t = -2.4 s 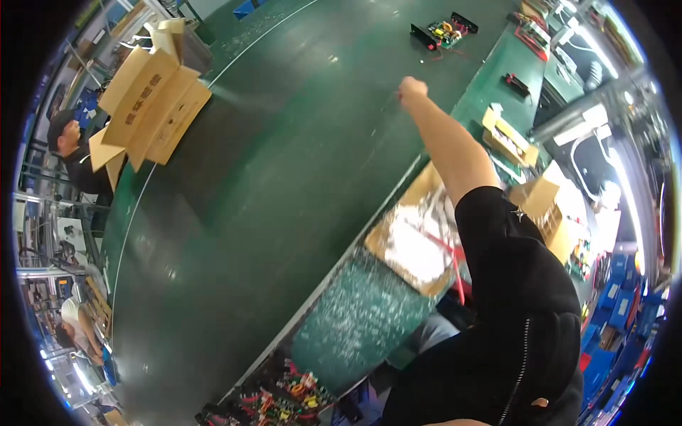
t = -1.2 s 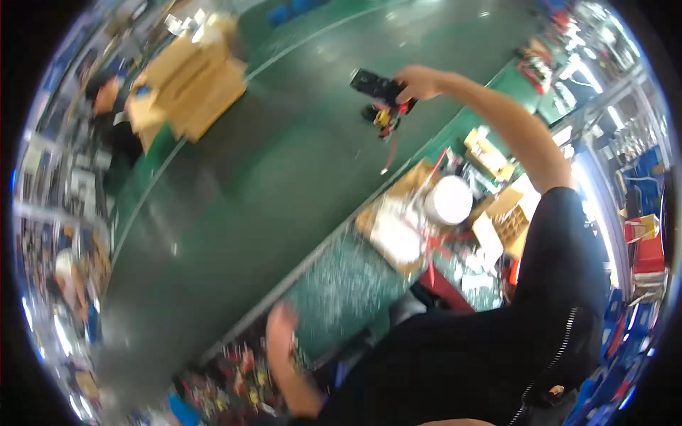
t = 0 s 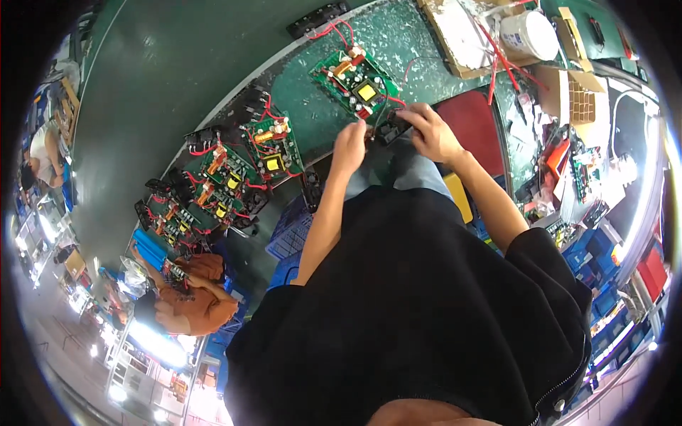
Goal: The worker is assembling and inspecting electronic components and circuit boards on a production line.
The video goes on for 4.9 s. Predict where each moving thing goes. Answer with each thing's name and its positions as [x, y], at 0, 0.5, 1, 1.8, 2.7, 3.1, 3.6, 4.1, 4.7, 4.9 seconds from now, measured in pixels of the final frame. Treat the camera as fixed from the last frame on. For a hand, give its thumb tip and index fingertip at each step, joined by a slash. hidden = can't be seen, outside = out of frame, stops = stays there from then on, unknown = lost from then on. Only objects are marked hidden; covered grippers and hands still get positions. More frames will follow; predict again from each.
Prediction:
left hand: [361, 120]/[363, 127] [382, 138]/[370, 116] [377, 135]/[375, 116] [370, 134]/[371, 120] [366, 132]/[367, 118] [370, 137]/[371, 121] [384, 134]/[380, 130] [357, 98]/[373, 106] [383, 116]/[374, 115] [375, 114]/[367, 114]
right hand: [421, 130]/[408, 108] [425, 117]/[423, 106] [411, 105]/[403, 105] [408, 110]/[406, 104] [385, 108]/[376, 102] [395, 102]/[397, 99] [398, 122]/[396, 116] [384, 139]/[381, 127] [408, 117]/[412, 115] [395, 134]/[403, 145]

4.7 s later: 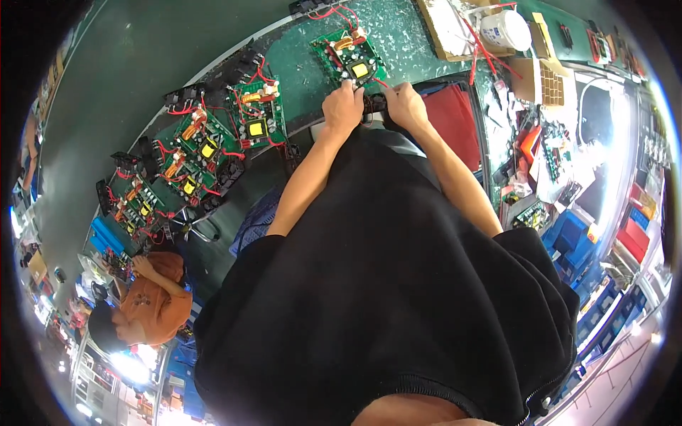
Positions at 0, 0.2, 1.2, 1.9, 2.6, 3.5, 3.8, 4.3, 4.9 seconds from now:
left hand: [365, 91]/[356, 90] [357, 89]/[348, 90] [376, 108]/[373, 102] [375, 104]/[371, 97] [370, 115]/[361, 105] [375, 114]/[357, 99] [375, 116]/[357, 100] [376, 119]/[357, 101] [377, 121]/[357, 101]
right hand: [389, 92]/[391, 93] [380, 100]/[386, 114] [401, 87]/[401, 96] [387, 96]/[384, 89] [372, 85]/[366, 83] [375, 83]/[369, 82] stops

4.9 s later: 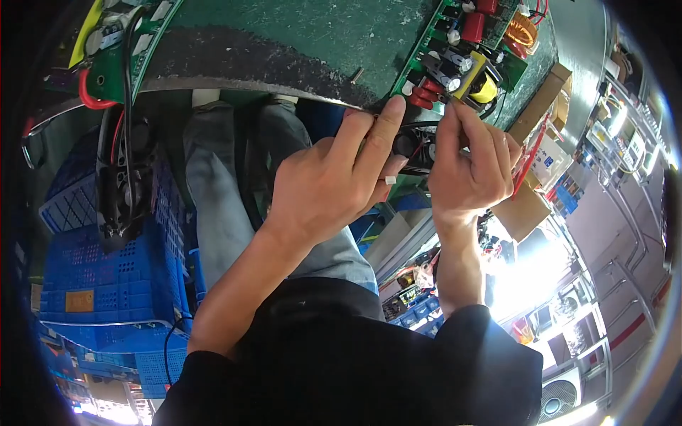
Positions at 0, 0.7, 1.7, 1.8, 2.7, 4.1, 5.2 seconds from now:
green circuit board with wired black end panels: [469, 55] [470, 57] [470, 57] [472, 60] [473, 55] [478, 62] outside
left hand: [382, 161]/[395, 103] [383, 152]/[417, 137] [417, 153]/[417, 133] [412, 145]/[425, 109] [420, 157]/[423, 115] [417, 164]/[422, 124] [379, 94]/[389, 92]
right hand: [453, 111]/[461, 104] [391, 221]/[425, 185] [459, 149]/[472, 147] [468, 119]/[477, 118] [454, 112]/[457, 109] [451, 117]/[459, 106] [443, 170]/[434, 192]

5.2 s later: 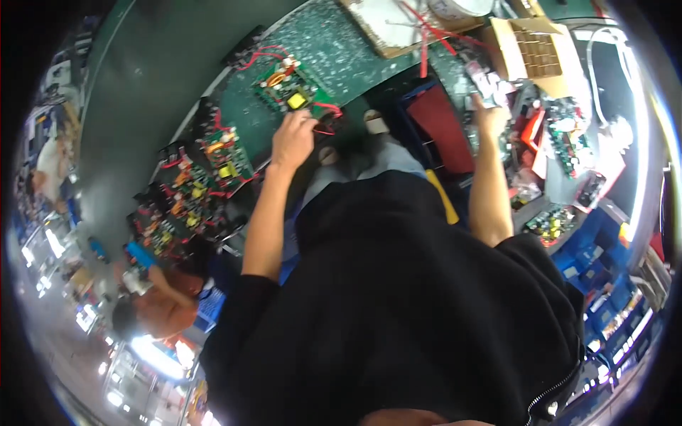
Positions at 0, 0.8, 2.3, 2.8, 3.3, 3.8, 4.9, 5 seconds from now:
green circuit board with wired black end panels: [290, 88] [313, 82] [308, 86] stops
small white glue tube: [485, 87] [504, 133] [336, 117] [328, 121] [327, 123] stops
left hand: [312, 126]/[318, 120] [324, 113]/[323, 106] [314, 131]/[323, 116] stops
right hand: [477, 95]/[502, 116] [505, 129]/[514, 133] [332, 114]/[340, 125] [328, 110]/[332, 127] [329, 112]/[329, 127] [329, 111]/[326, 124] [327, 109]/[322, 118] [326, 111]/[321, 120]

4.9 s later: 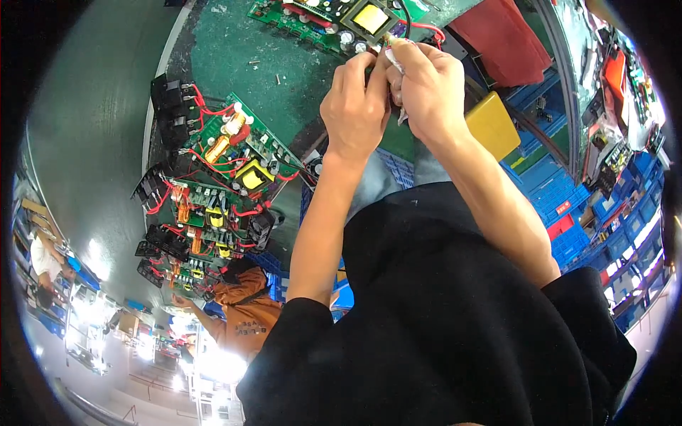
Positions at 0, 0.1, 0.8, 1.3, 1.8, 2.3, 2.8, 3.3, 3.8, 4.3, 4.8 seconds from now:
green circuit board with wired black end panels: [341, 11] [342, 12] [341, 10] [338, 4] [330, 5] [314, 11] [338, 6] [344, 6] [343, 7] [345, 2] [327, 10]
small white glue tube: [395, 66] [394, 67] [401, 77] [426, 70] [547, 64] [510, 15] [410, 48] [410, 45] [414, 52] [458, 56] [587, 27]
left hand: [380, 84]/[384, 57] [381, 83]/[384, 58] [381, 84]/[386, 56] [379, 74]/[385, 50] [365, 64]/[357, 58] [349, 52]/[339, 58] [379, 59]/[362, 68] [384, 61]/[368, 70] [384, 62]/[369, 73] [385, 60]/[370, 68] [363, 65]/[343, 67]
right hand: [397, 41]/[388, 58] [397, 44]/[388, 61] [408, 54]/[394, 75] [433, 52]/[419, 68] [552, 62]/[541, 51] [529, 23]/[520, 27] [407, 47]/[415, 57] [401, 40]/[413, 46] [403, 48]/[422, 55] [467, 43]/[456, 57] [580, 30]/[584, 34]

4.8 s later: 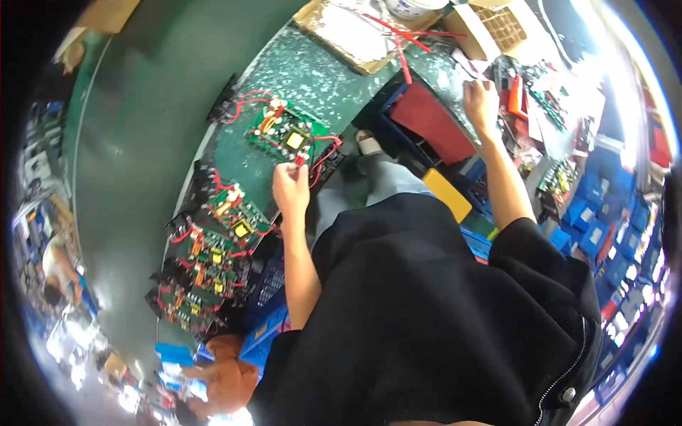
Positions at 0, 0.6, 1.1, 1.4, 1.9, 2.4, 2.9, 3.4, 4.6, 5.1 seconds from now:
red-handled paste brush: [400, 33] [400, 33] [400, 33] [400, 33] [400, 33] [400, 33] [400, 33] [394, 33] [374, 70] [353, 90]
left hand: [307, 164]/[296, 166] [277, 144]/[267, 151] [286, 149]/[272, 155] [285, 148]/[271, 154] [285, 148]/[271, 154] [286, 149]/[271, 154] [284, 148]/[271, 155] [308, 113]/[300, 100] [317, 140]/[289, 122] [317, 144]/[287, 128]
right hand: [468, 84]/[475, 85] [343, 107]/[345, 106] [321, 120]/[323, 118] [318, 116]/[320, 115] [312, 111]/[315, 111] [307, 102]/[311, 102] [298, 110]/[303, 107] [421, 44]/[432, 53] [402, 65]/[399, 69] [382, 84]/[380, 85]

